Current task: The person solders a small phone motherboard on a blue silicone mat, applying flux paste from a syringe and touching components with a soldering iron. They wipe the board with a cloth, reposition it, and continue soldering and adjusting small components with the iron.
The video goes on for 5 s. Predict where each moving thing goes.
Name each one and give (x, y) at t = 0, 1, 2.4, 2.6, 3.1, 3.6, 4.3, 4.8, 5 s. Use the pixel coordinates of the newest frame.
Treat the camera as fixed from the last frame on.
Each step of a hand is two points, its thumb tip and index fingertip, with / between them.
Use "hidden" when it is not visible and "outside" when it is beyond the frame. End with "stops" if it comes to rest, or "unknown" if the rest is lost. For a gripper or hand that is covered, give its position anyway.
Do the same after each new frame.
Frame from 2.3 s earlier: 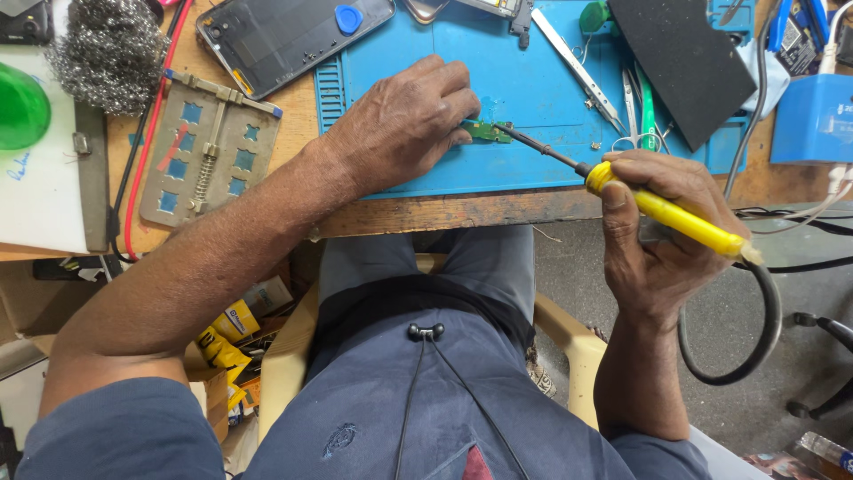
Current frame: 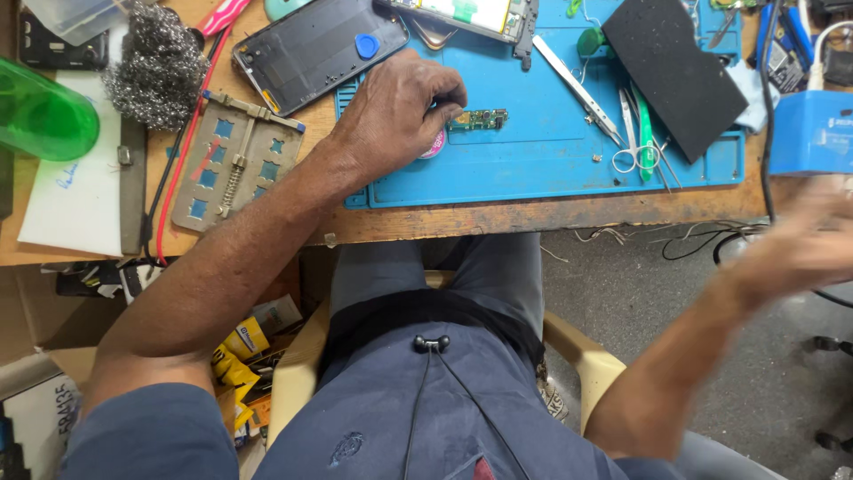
light blue wiping cloth: (753, 93) (742, 78) hidden (624, 135) (478, 128) (462, 130) (462, 135) (571, 103) (582, 105)
small green circuit board: (478, 120) (478, 120) (478, 120) (478, 120) (452, 128) hidden hidden (466, 130) (461, 133)
pink and white desoldering wick spool: (429, 141) hidden (368, 119) stops
left hand: (460, 111)/(453, 107) (435, 160)/(446, 126) (397, 173)/(401, 136) (420, 139)/(431, 120) (429, 142)/(441, 138) (432, 145)/(446, 134) (429, 151)/(442, 139) (437, 133)/(441, 128) (439, 147)/(435, 130)

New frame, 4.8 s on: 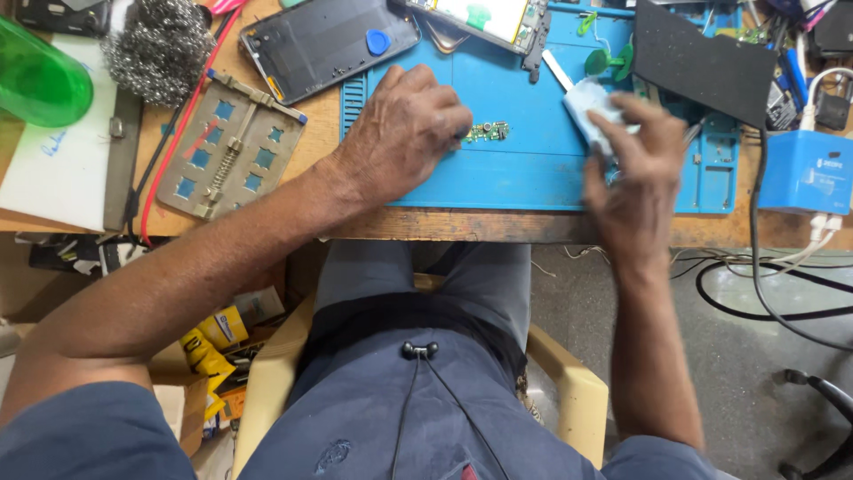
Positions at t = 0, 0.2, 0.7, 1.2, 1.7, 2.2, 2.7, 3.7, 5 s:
small green circuit board: (485, 132) (480, 135) (475, 145) (473, 147) (475, 137) stops
left hand: (454, 133)/(459, 128) (455, 147)/(454, 129) (454, 159)/(453, 137) (453, 163)/(452, 141) (364, 120)/(351, 105) (261, 99)/(252, 67) outside (412, 135)/(413, 106) (550, 173)/(556, 168)
right hand: (594, 150)/(585, 116) (518, 159)/(518, 127) (502, 160)/(509, 134) (499, 161)/(505, 136) (599, 168)/(602, 145) (591, 166)/(593, 144) (582, 157)/(587, 137) (658, 152)/(673, 132) unknown

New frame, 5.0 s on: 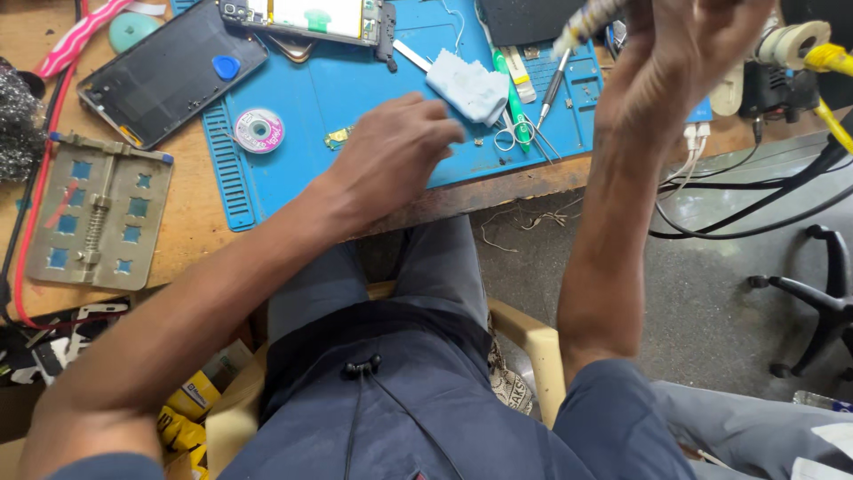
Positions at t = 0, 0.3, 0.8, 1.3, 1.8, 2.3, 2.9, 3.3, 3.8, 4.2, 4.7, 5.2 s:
light blue wiping cloth: (468, 87) (468, 87) (484, 97) (467, 15) (445, 11) stops
flux syringe with green plunger: hidden (663, 115) (646, 159) (651, 177) (641, 179) (638, 179) (623, 167) (542, 111) (423, 119) (408, 122) stops
small green circuit board: (340, 136) (340, 136) (340, 136) (340, 136) (340, 136) (340, 136) (340, 136) (340, 136) (363, 132) stops
left hand: (446, 150)/(451, 145) (459, 144)/(472, 137) (457, 90)/(452, 99) (452, 41)/(457, 44) (450, 107)/(452, 109) (414, 25)/(409, 30) (346, 66)/(356, 53) (338, 142)/(341, 103) (345, 152)/(343, 132) (351, 157)/(344, 137) stops

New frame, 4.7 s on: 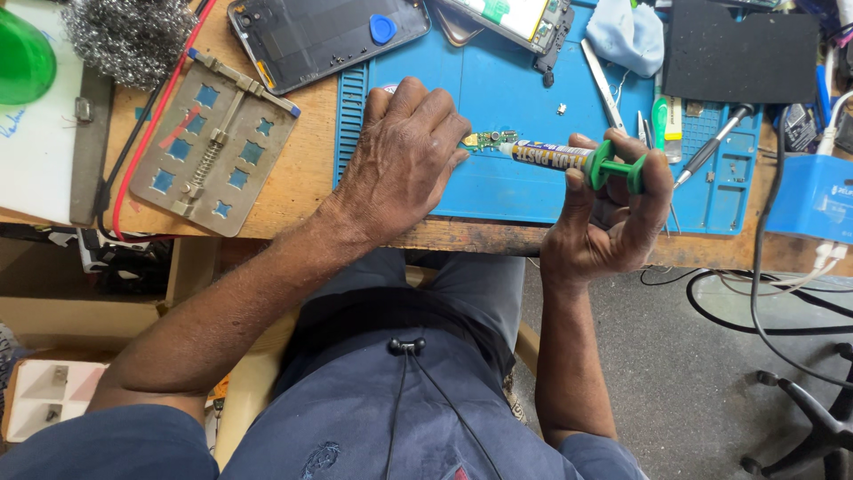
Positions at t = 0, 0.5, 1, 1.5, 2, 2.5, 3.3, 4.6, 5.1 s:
flux syringe with green plunger: (566, 159) (566, 157) (571, 157) (571, 164) (563, 160) (558, 160) (702, 159) (676, 150) (676, 150)
left hand: (461, 156)/(464, 133) (461, 157)/(463, 131) (462, 156)/(463, 131) (462, 157)/(464, 130) (463, 156)/(464, 132) (463, 155)/(463, 130) (439, 160)/(439, 124) (537, 101)/(537, 103) (587, 28)/(597, 32)
right hand: (571, 174)/(658, 155) (569, 174)/(650, 155) (575, 172)/(660, 157) (579, 180)/(663, 168) (571, 178)/(656, 163) (567, 175)/(641, 154) (693, 175)/(714, 115) (847, 390)/(834, 381) (807, 398)/(791, 389)

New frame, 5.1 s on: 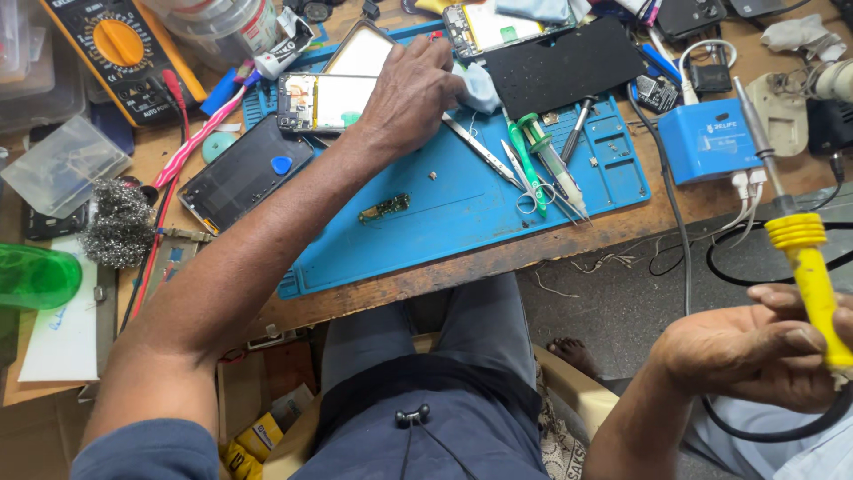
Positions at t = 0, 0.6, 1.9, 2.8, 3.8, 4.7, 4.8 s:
yellow-handled soldering iron: (797, 237) (770, 241) (492, 251) (526, 185) (520, 183) (551, 182) (574, 172)
left hand: (452, 99)/(462, 99) (432, 154)/(432, 155) (305, 244)/(272, 203) (105, 212)/(75, 200) (212, 153)/(199, 138) (260, 86)/(251, 67) (269, 103)/(262, 80)
right hand: (814, 332)/(804, 328) (801, 328)/(773, 327) (545, 257)/(548, 242) (570, 176)/(562, 190) (564, 176)/(552, 183) (590, 184)/(587, 176) (604, 179)/(611, 170)

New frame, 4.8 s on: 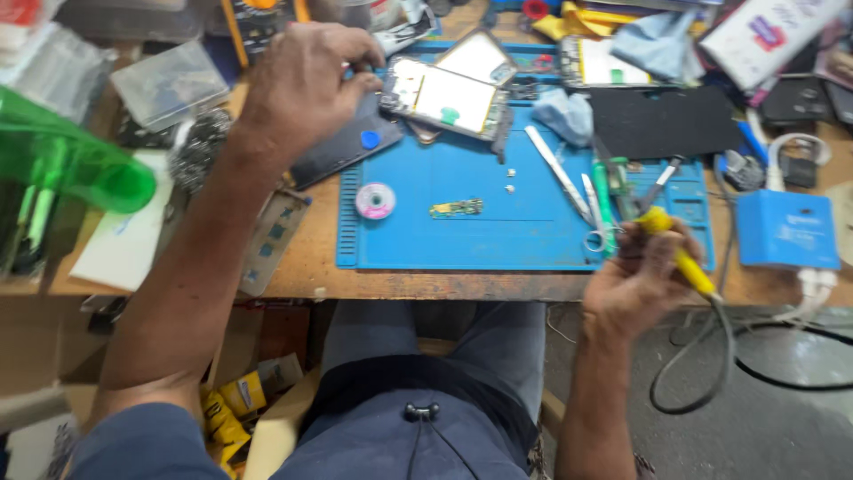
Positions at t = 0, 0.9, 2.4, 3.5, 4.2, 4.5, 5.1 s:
dark phone back cover with blue pick: (346, 144) (327, 117) (343, 153) (484, 42) (475, 49) stops
flat metal strip: hidden hidden hidden (328, 133) (328, 133) (339, 134) (305, 140)
left hand: (375, 78)/(375, 54) (309, 156)/(301, 74) (311, 185)/(312, 113) (447, 69)/(446, 9) (396, 60)/(397, 47) (300, 140)/(309, 128) (302, 128)/(308, 107)
right hand: (673, 237)/(680, 230) (662, 235)/(671, 228) (654, 231)/(666, 224) (666, 240)/(672, 221) (674, 234)/(678, 225) (673, 239)/(680, 234) (668, 226)/(672, 212)

